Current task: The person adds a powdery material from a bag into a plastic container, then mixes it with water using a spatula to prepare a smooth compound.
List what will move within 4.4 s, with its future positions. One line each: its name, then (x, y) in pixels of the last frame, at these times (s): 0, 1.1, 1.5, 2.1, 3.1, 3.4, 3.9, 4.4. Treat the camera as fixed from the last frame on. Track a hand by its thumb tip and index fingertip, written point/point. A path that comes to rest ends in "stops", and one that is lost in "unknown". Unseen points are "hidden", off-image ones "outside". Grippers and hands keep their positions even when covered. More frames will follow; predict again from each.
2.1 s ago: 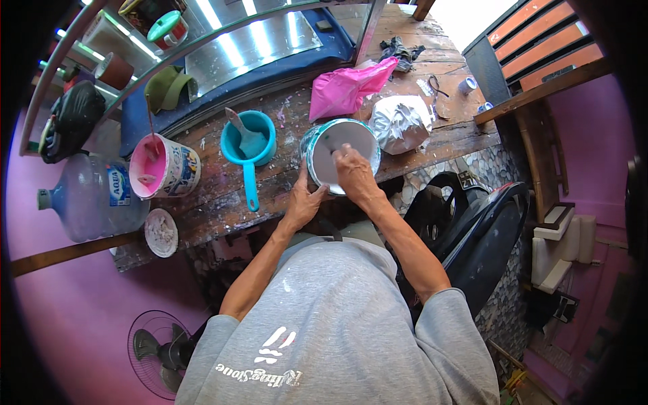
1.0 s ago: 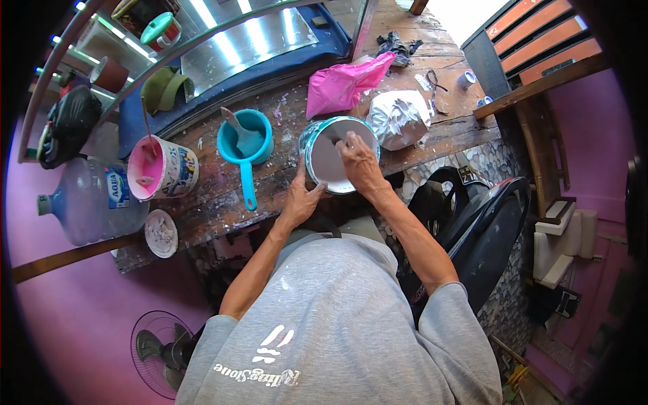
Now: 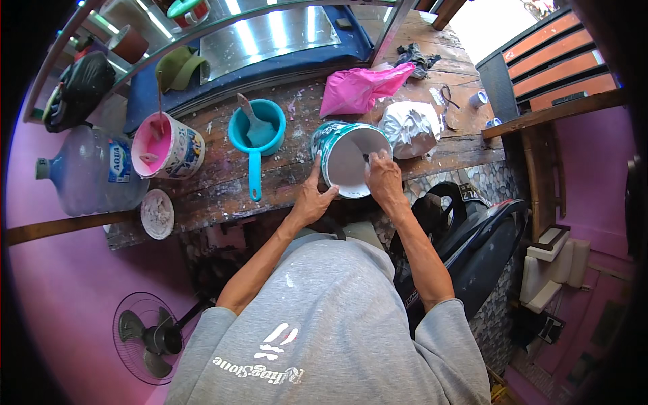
teal and white plastic tub: (351, 158) (354, 159) (351, 158) (350, 157) (347, 152) (348, 153) (341, 150) (347, 151)
metal spatula: (367, 159) (365, 170) (368, 164) (352, 161) (362, 149) (351, 146) (360, 148) (351, 147)
right hand: (366, 165)/(370, 162) (366, 170)/(371, 167) (371, 165)/(377, 163) (353, 163)/(358, 162) (362, 151)/(368, 151) (352, 150)/(357, 149) (358, 148)/(363, 147) (357, 152)/(357, 149)

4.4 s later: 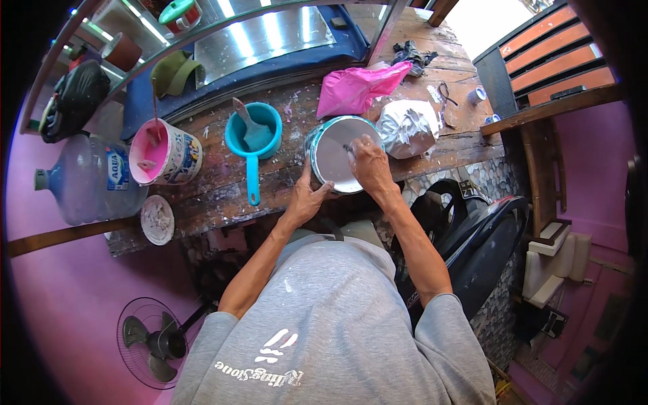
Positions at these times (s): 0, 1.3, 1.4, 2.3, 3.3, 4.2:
teal and white plastic tub: (344, 153) (341, 152) (341, 152) (334, 150) (329, 147) (324, 151)
metal spatula: (348, 149) (341, 164) (339, 146) (353, 152) (331, 144) (339, 157)
left hand: (334, 183)/(312, 150) (328, 182)/(308, 153) (331, 181)/(312, 153) (324, 180)/(303, 151) (317, 177)/(300, 155) (304, 169)/(292, 153)
right hand: (355, 153)/(355, 150) (338, 167)/(344, 165) (340, 150)/(346, 150) (351, 149)/(358, 147) (334, 145)/(338, 141) (335, 156)/(342, 149)

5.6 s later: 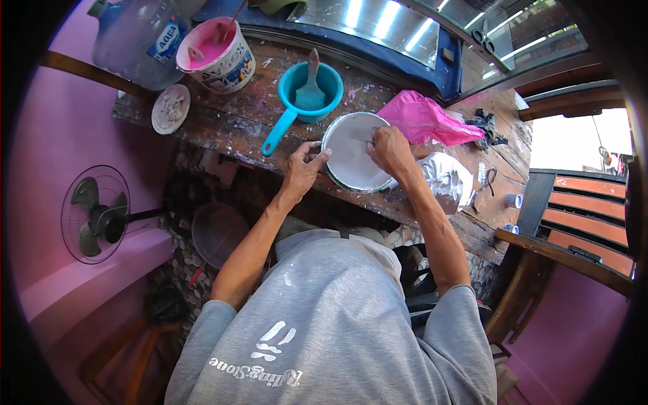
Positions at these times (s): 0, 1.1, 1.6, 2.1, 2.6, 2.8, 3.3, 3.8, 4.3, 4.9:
teal and white plastic tub: (359, 152) (372, 162) (368, 169) (369, 169) (365, 168) (366, 167) (367, 170) (363, 167) (368, 169) (369, 169)
metal spatula: (370, 145) (374, 160) (379, 163) (383, 162) (375, 162) (376, 177) (377, 165) (371, 175) (375, 161) (371, 178)
left hand: (329, 153)/(326, 147) (356, 155)/(345, 152) (352, 165)/(341, 157) (349, 166)/(340, 158) (343, 167)/(339, 158) (341, 164)/(337, 156) (345, 167)/(341, 158) (339, 164)/(334, 156) (347, 166)/(343, 156) (347, 167)/(340, 158)
right hand: (369, 148)/(374, 145) (378, 167)/(381, 165) (382, 169)/(384, 164) (382, 170)/(388, 165) (373, 168)/(378, 168) (376, 184)/(381, 184) (380, 176)/(381, 172) (370, 178)/(375, 177) (381, 174)/(380, 166) (373, 186)/(378, 182)

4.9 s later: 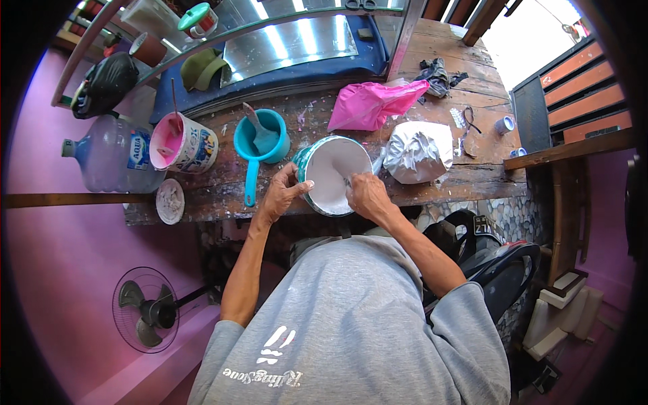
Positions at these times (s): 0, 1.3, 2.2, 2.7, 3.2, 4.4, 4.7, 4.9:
metal spatula: (345, 181) (347, 178) (351, 185) (343, 176) (351, 168) (355, 177) (356, 172) (353, 180)
right hand: (350, 187)/(354, 181) (348, 183)/(355, 183) (350, 188)/(358, 187) (346, 181)/(351, 180) (351, 172)/(356, 172) (356, 183)/(362, 181) (356, 177)/(364, 176) (353, 184)/(359, 180)

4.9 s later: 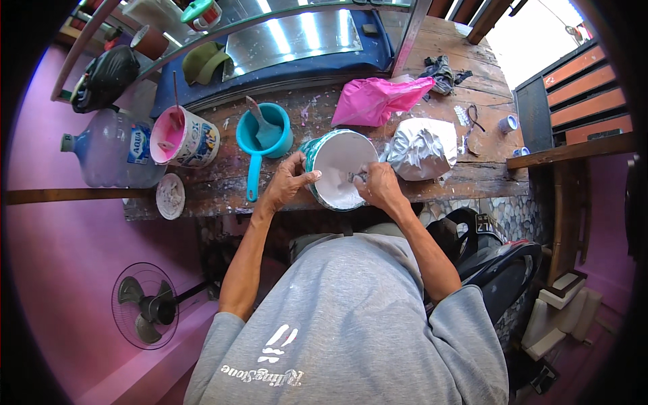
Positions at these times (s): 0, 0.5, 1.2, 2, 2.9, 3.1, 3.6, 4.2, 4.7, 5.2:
metal spatula: (357, 176) (347, 175) (330, 179) (331, 173) (348, 179) (349, 163) (355, 162) (344, 175) (349, 171) (350, 169)
left hand: (319, 175)/(312, 169) (316, 171)/(311, 165) (314, 168)/(307, 162) (312, 171)/(305, 165) (312, 171)/(307, 166) (313, 173)/(307, 166) (314, 173)/(305, 169) (304, 174)/(302, 169) (309, 175)/(306, 176) (310, 175)/(306, 176)
right hand: (358, 180)/(364, 176) (357, 180)/(351, 170) (340, 188)/(331, 177) (337, 182)/(335, 174) (348, 180)/(354, 178) (350, 168)/(356, 165) (356, 170)/(358, 169) (346, 175)/(353, 173) (347, 170)/(355, 170) (349, 170)/(357, 168)

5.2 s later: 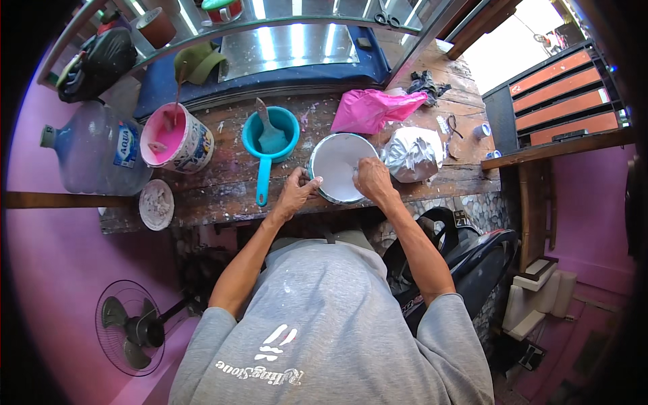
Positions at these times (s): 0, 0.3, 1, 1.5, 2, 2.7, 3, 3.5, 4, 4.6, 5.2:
metal spatula: (355, 172) (353, 168) (352, 176) (355, 161) (362, 172) (360, 166) (344, 166) (343, 173) (341, 178) (333, 179) (334, 178)
left hand: (319, 178)/(313, 179) (320, 178)/(314, 179) (321, 179)/(316, 176) (321, 180)/(318, 177) (322, 178)/(317, 176) (323, 179)/(314, 180) (323, 180)/(316, 179) (320, 179)/(309, 181) (349, 190)/(355, 195) (328, 197)/(329, 206) (326, 197)/(326, 207)
right hand: (356, 173)/(362, 171) (352, 165)/(358, 162) (353, 173)/(358, 170) (355, 160)/(364, 156) (360, 166)/(366, 161) (357, 165)/(366, 162) (346, 165)/(355, 160) (361, 177)/(367, 172) (349, 199)/(357, 196) (265, 119)/(271, 105) (263, 123)/(268, 119)

